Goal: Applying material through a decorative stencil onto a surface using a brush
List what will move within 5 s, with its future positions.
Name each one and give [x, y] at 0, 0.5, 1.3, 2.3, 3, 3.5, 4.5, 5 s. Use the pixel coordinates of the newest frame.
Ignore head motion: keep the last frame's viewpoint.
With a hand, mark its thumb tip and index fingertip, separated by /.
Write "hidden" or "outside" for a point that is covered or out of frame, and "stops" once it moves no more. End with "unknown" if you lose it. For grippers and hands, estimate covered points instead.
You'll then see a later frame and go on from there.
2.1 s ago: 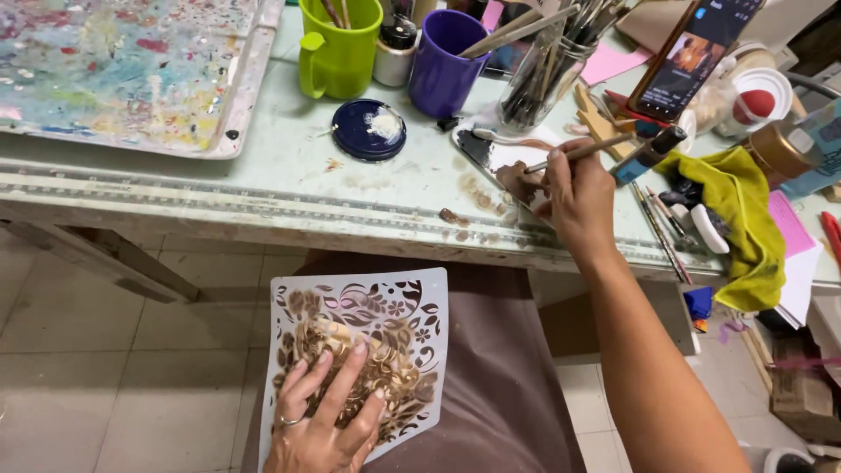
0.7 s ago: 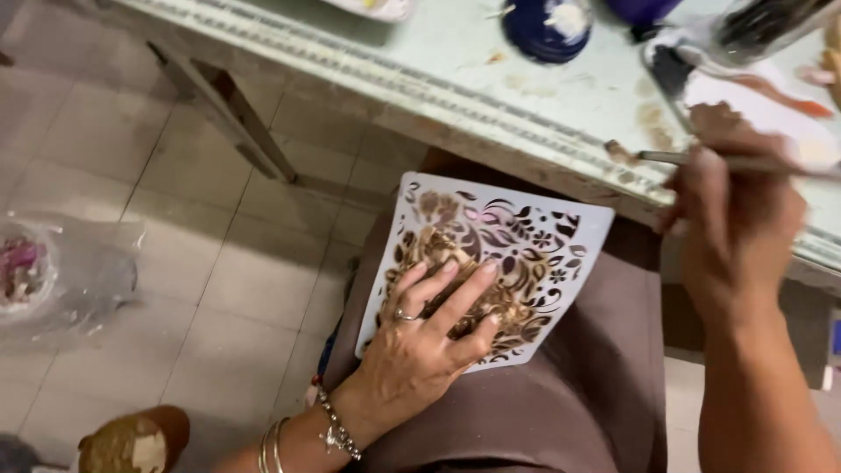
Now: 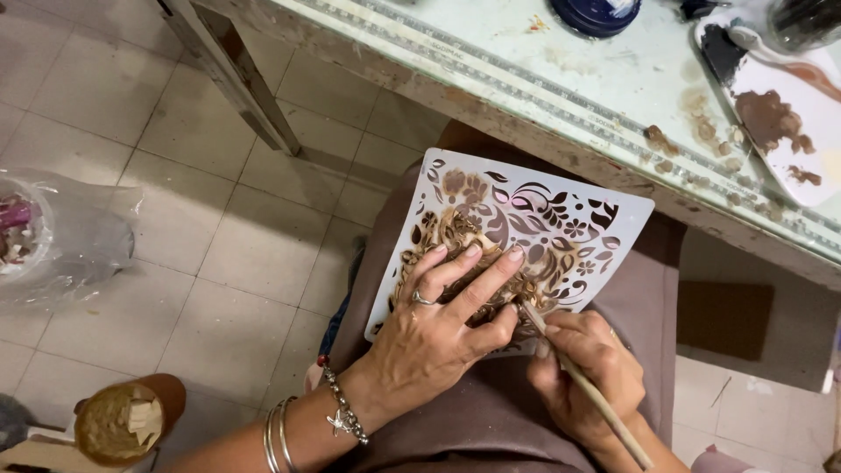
wooden-handled stencil brush: [582, 384] [568, 379] [566, 375] [582, 375] [592, 392] [607, 382] [588, 354] [590, 344]
left hand: [494, 312]/[511, 312] [499, 307]/[499, 303] [496, 306]/[497, 302] [501, 309]/[499, 306] [497, 310]/[490, 303] [507, 312]/[529, 284] [502, 310]/[512, 266] [503, 312]/[511, 264]
right hand: [540, 345]/[555, 338] [527, 347]/[542, 335] [527, 344]/[536, 333] [540, 341]/[554, 328] [552, 351]/[565, 343] [566, 341]/[581, 334] [548, 323]/[562, 309] [549, 313]/[562, 300]

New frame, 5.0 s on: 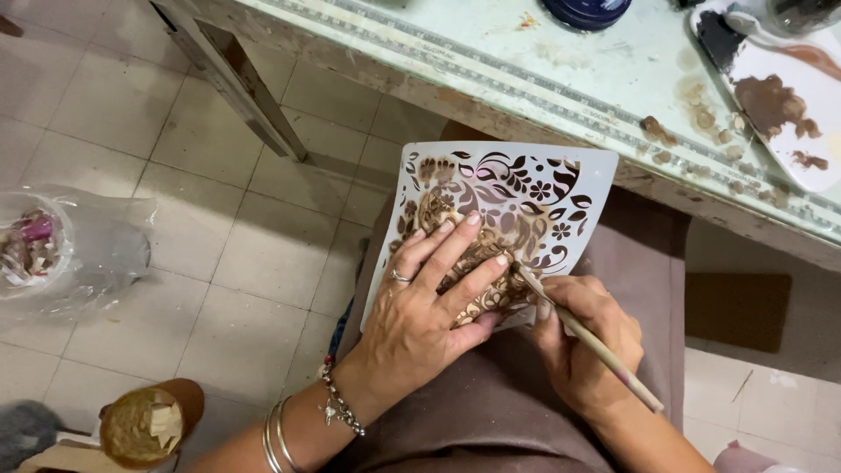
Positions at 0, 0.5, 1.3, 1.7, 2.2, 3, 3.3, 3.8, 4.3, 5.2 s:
wooden-handled stencil brush: [586, 336] [585, 333] [586, 328] [592, 332] [596, 334] [599, 336] [595, 334] [587, 347] [566, 346] [558, 367]
right hand: [544, 306]/[557, 293] [545, 304]/[551, 289] [542, 301]/[544, 286] [546, 302]/[552, 291] [553, 306]/[562, 294] [555, 305]/[569, 295] [554, 302]/[561, 294] [545, 317]/[549, 306] [532, 316]/[539, 300] [522, 334]/[527, 315]

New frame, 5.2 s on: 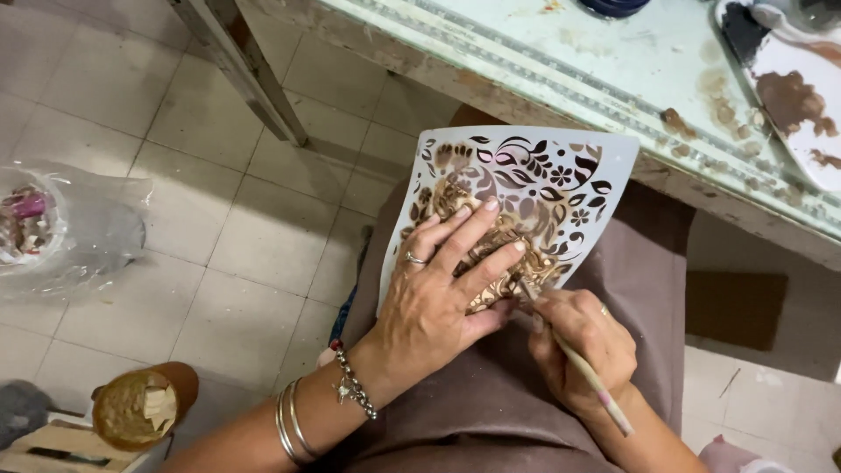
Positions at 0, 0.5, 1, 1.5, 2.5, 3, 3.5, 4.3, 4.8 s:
wooden-handled stencil brush: [574, 357] [596, 356] [575, 354] outside [682, 306] [602, 349] [590, 351] [602, 352] [594, 354]
right hand: [538, 324]/[544, 305] [559, 316]/[564, 309] [534, 327]/[542, 306] outside/[831, 202] [780, 158]/[793, 194] [558, 313]/[572, 301] [547, 319]/[555, 305] [566, 317]/[572, 305] [553, 323]/[562, 309]

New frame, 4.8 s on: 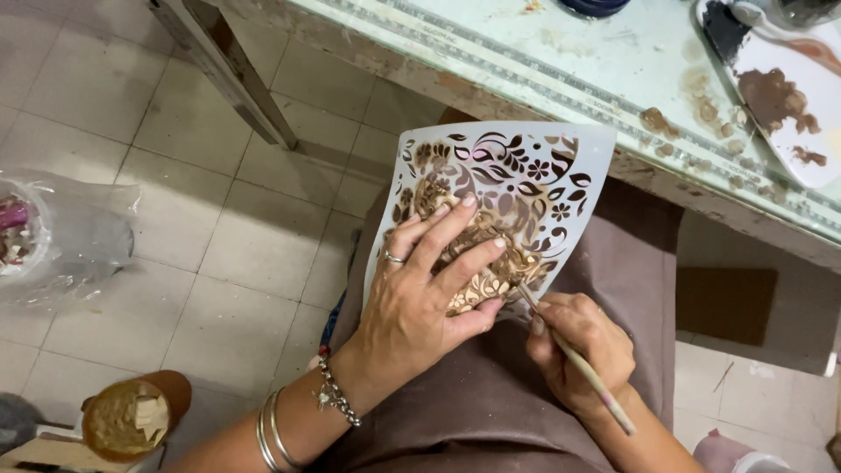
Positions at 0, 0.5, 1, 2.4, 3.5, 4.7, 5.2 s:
wooden-handled stencil brush: [576, 357] [575, 364] [577, 358] [602, 345] [614, 325] [626, 308] [616, 329]
right hand: [535, 327]/[543, 312] [538, 328]/[551, 314] [540, 324]/[554, 308] [559, 304]/[569, 305] [573, 300]/[581, 294] [581, 287]/[583, 284] [573, 299]/[585, 292]

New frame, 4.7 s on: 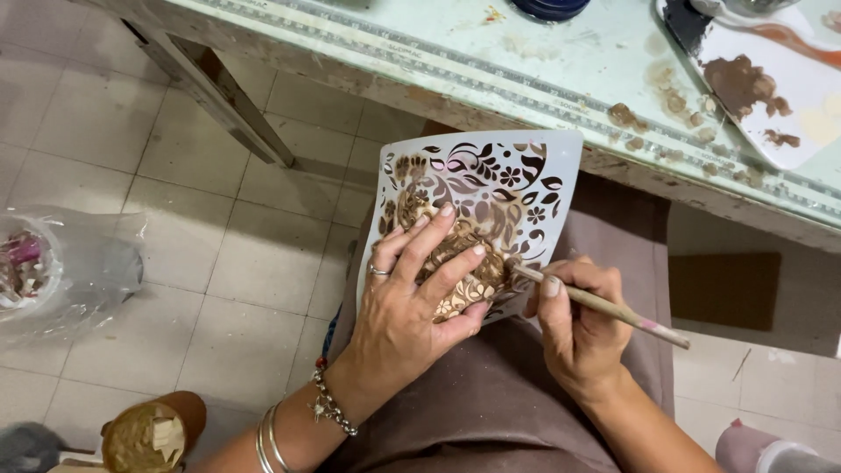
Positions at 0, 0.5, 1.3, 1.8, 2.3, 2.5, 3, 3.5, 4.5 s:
wooden-handled stencil brush: [595, 302] [591, 323] [583, 338] [572, 338] [560, 371] [547, 367] [545, 365] [534, 355] [533, 285]
white floral stencil sheet: [465, 227] [468, 230] [466, 229] [465, 224] [463, 225] [464, 225] [453, 214] [450, 211] [445, 215]
left hand: [486, 307]/[480, 250] [488, 305]/[482, 251] [487, 306]/[479, 250] [488, 306]/[479, 246] [486, 305]/[473, 249] [484, 308]/[473, 248] [476, 303]/[452, 236] [468, 300]/[447, 233] [464, 287]/[432, 219]
right hand: [551, 284]/[554, 281] [548, 296]/[560, 289] [539, 303]/[547, 301] [532, 306]/[545, 299] [519, 338]/[528, 332] [508, 333]/[517, 323] [507, 332]/[521, 329] [496, 323]/[513, 320] [440, 344]/[522, 281]

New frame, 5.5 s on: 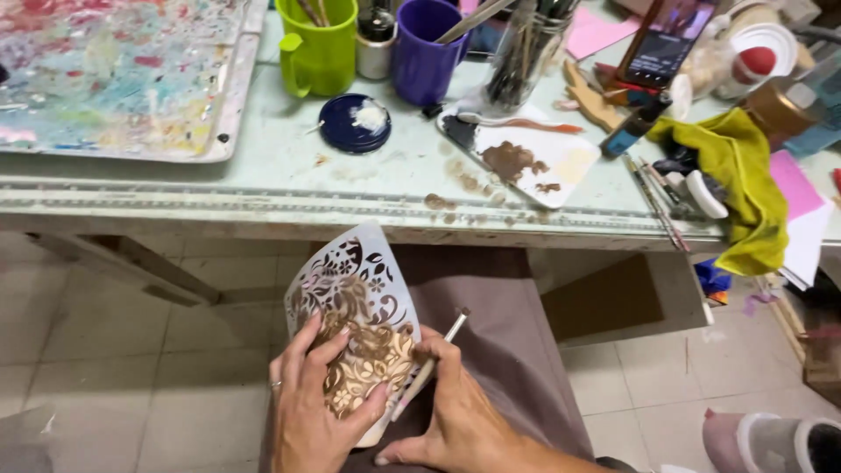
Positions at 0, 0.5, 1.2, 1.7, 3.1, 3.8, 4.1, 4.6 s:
wooden-handled stencil brush: [430, 365] [608, 142] [551, 118] hidden [449, 400] [454, 409] [453, 405] [441, 405]
pale wooden craft piece: [365, 377] [375, 377] [373, 379] [367, 369] [350, 369] stops
right hand: [380, 461]/[419, 343] [588, 134]/[561, 144] [530, 119]/[529, 132] [531, 197]/[519, 216] [409, 387]/[418, 375] [410, 392]/[419, 385] [411, 394]/[422, 380] [400, 395]/[408, 380]

